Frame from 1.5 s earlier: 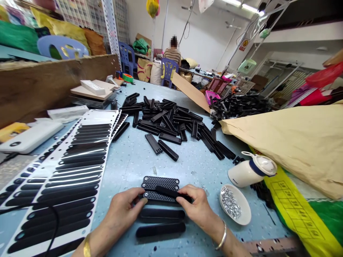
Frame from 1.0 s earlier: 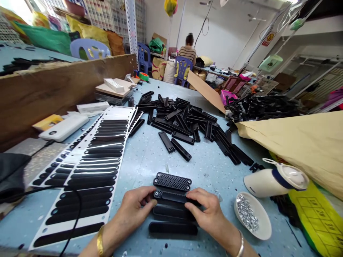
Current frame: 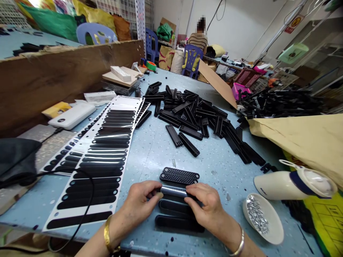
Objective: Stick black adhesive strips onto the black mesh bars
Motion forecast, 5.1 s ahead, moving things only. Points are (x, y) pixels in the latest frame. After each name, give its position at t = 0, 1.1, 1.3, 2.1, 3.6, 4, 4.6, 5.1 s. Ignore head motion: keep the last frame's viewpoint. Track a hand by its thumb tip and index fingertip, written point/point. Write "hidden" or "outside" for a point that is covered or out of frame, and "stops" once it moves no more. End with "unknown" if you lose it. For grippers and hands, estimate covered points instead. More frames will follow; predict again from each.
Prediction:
black adhesive strip: hidden hidden hidden hidden outside (165, 252) (194, 197) (190, 172)
right hand: (188, 196)/(183, 194) (187, 196)/(184, 189) (188, 196)/(184, 189) (206, 190)/(203, 199) outside outside/(163, 248) (209, 207)/(203, 203) (198, 180)/(195, 180)

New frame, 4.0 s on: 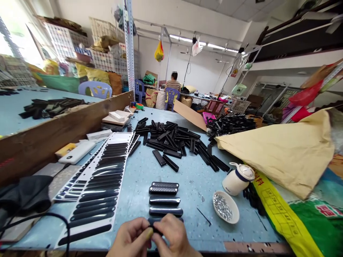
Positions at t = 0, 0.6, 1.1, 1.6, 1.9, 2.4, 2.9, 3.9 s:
black adhesive strip: (154, 227) (172, 194) (173, 183) (166, 188) (163, 188) stops
left hand: (156, 223)/(152, 237) (150, 191)/(148, 197) (154, 189)/(155, 188) (153, 190)/(155, 189) (153, 191)/(154, 191) (153, 190)/(155, 190) (152, 191)/(154, 191) (153, 190)/(156, 188)
right hand: (156, 233)/(152, 227) (181, 198)/(178, 197) (179, 188)/(177, 189) (177, 190)/(174, 188) (173, 190)/(170, 188) (172, 190)/(169, 190) stops

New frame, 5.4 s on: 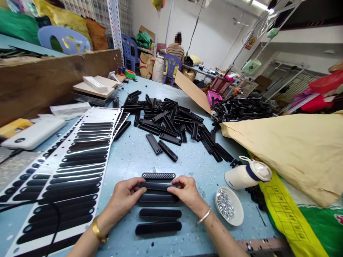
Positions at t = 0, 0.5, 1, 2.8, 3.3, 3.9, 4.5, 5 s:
black adhesive strip: (158, 186) (158, 186) (158, 186) (159, 193) stops
black adhesive strip: (54, 247) (54, 247) (54, 247) (54, 247) (54, 247) outside outside outside
sheet of black adhesive strips: (78, 173) (78, 173) (78, 173) (78, 173) (78, 173) (96, 191) (82, 222) (85, 209)
right hand: (168, 189)/(171, 186) (170, 182)/(173, 191) (173, 186)/(173, 188) outside outside outside outside outside

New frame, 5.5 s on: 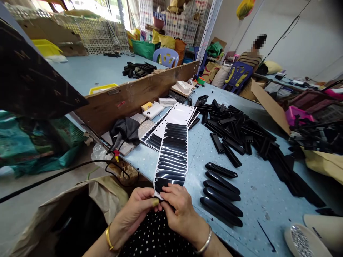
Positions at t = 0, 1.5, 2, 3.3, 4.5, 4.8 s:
black adhesive strip: (160, 201) (199, 211) (229, 188) (217, 165) stops
right hand: (165, 202)/(158, 196) (204, 214)/(207, 211) (248, 203)/(245, 193) (227, 171)/(224, 165) (225, 170)/(222, 167) (225, 171)/(223, 168)

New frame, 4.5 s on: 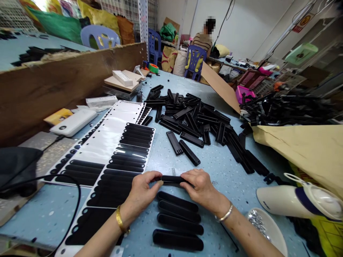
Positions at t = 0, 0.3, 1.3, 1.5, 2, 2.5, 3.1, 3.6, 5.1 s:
black mesh bar: (171, 181) (172, 180) (172, 181) (172, 180) (172, 181) (172, 180) (173, 180) (178, 180) (189, 191)
black adhesive strip: (171, 179) (172, 179) (172, 179) (172, 179) (172, 179) (172, 179) (173, 179) (178, 178) (189, 189)
left hand: (162, 180)/(164, 177) (161, 180)/(164, 174) (161, 180)/(164, 177) (161, 180)/(165, 177) (161, 181)/(164, 178) (164, 176)/(164, 179) (164, 176)/(164, 178) (164, 175)/(164, 177) (183, 190)/(183, 189)
right hand: (182, 183)/(178, 180) (181, 183)/(179, 181) (182, 183)/(179, 180) (182, 183)/(179, 179) (182, 183)/(179, 179) (182, 184)/(179, 177) (183, 182)/(179, 175) (193, 185)/(193, 174) (197, 185)/(196, 192)

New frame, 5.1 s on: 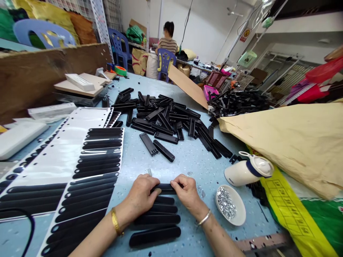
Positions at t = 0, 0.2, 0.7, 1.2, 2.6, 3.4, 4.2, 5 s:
black mesh bar: (155, 236) (155, 236) (155, 236) (153, 241) (152, 226) (155, 227) (152, 216) (152, 216)
black mesh bar: (157, 219) (157, 219) (157, 219) (153, 227) (153, 209) stops
black mesh bar: (161, 209) (161, 209) (161, 209) (154, 211) (156, 197) (159, 192) (155, 192) (155, 192)
black mesh bar: (163, 201) (163, 201) (158, 208) (155, 206) (156, 187) (157, 184) stops
black mesh bar: (165, 188) (162, 190) (159, 199) (155, 202) (158, 175) (158, 175) (157, 174) (156, 173)
black adhesive strip: (161, 208) (161, 208) (161, 208) (154, 210) (156, 197) (160, 191) hidden hidden
black adhesive strip: (163, 200) (163, 200) (158, 207) (155, 205) (157, 186) hidden hidden hidden
black adhesive strip: (165, 187) (162, 190) (159, 198) (155, 200) hidden hidden hidden hidden
left hand: (159, 189)/(160, 189) (158, 189)/(160, 188) (152, 200)/(157, 189) (132, 248)/(141, 189) (141, 208)/(134, 193) (134, 228)/(135, 194) (143, 170)/(141, 172) (138, 162)/(137, 168)
right hand: (172, 181)/(172, 188) (166, 183)/(168, 186) (161, 205)/(163, 192) (166, 240)/(172, 196) (167, 196)/(174, 200) (169, 204)/(179, 210) (170, 182)/(169, 177) (166, 183)/(163, 178)

